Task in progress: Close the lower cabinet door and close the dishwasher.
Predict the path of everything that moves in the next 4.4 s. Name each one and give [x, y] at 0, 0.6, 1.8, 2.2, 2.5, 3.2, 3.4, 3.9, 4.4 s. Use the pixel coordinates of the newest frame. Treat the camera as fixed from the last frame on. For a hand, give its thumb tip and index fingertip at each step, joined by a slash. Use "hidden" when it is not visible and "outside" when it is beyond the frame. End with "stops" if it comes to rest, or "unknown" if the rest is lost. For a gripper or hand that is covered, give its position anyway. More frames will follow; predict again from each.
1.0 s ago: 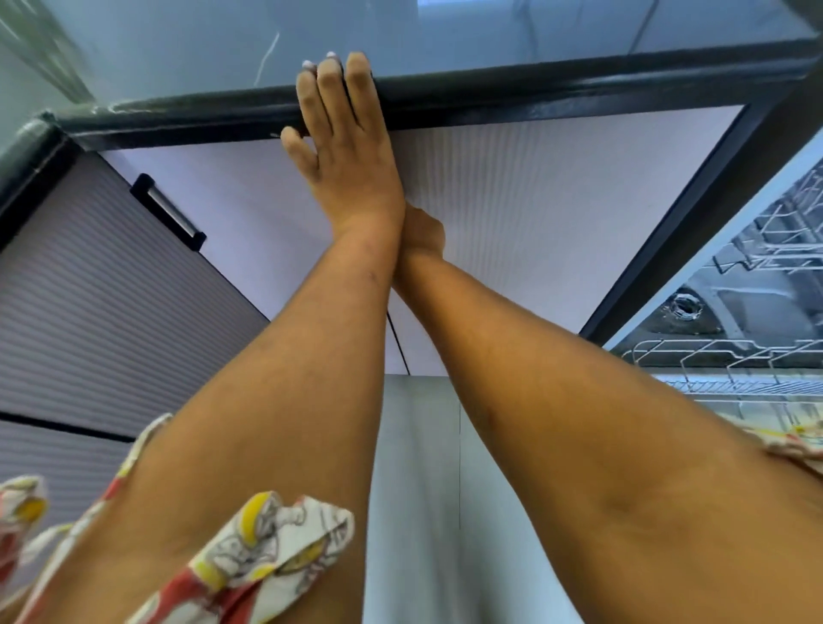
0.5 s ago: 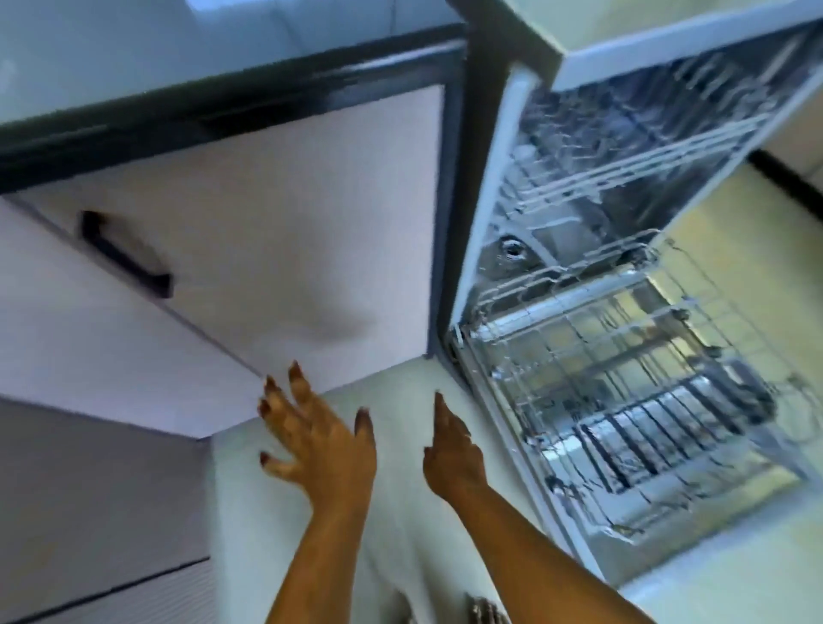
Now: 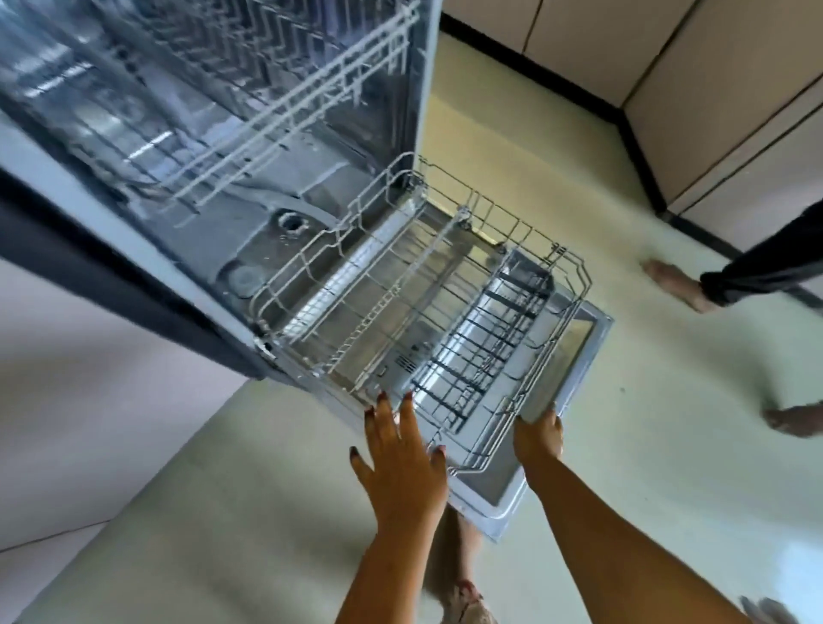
lower wire dishwasher rack: [422, 315] [416, 294] [296, 206] [273, 194] [284, 196] hidden hidden hidden [394, 217]
steel dishwasher door: [444, 354] [444, 354] [444, 354] [444, 354] [444, 354] [444, 354] [445, 340] [459, 342] [513, 313]
left hand: [445, 433]/[401, 382] [514, 458]/[512, 410] [295, 299]/[312, 289] [272, 271]/[291, 252] [297, 294]/[296, 262] [487, 445]/[475, 407] [513, 479]/[497, 440] [536, 501]/[511, 453] [567, 440]/[543, 381]
right hand: [517, 422]/[551, 405] [526, 375]/[532, 354] [333, 230]/[359, 219] [306, 208]/[319, 213] [316, 223]/[331, 212] [547, 429]/[569, 432] [543, 451]/[536, 460] [560, 453]/[527, 466] [607, 401]/[573, 427]

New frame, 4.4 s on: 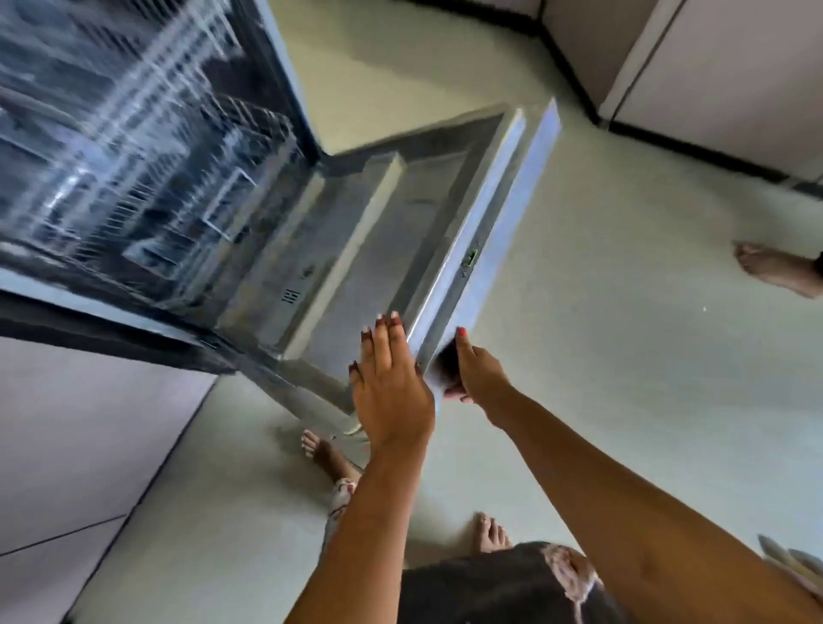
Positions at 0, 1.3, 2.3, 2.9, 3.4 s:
steel dishwasher door: [379, 264] [95, 92] [52, 69] [27, 33] outside
left hand: [416, 366]/[388, 319] outside outside outside outside
right hand: [462, 324]/[446, 354] outside outside outside outside

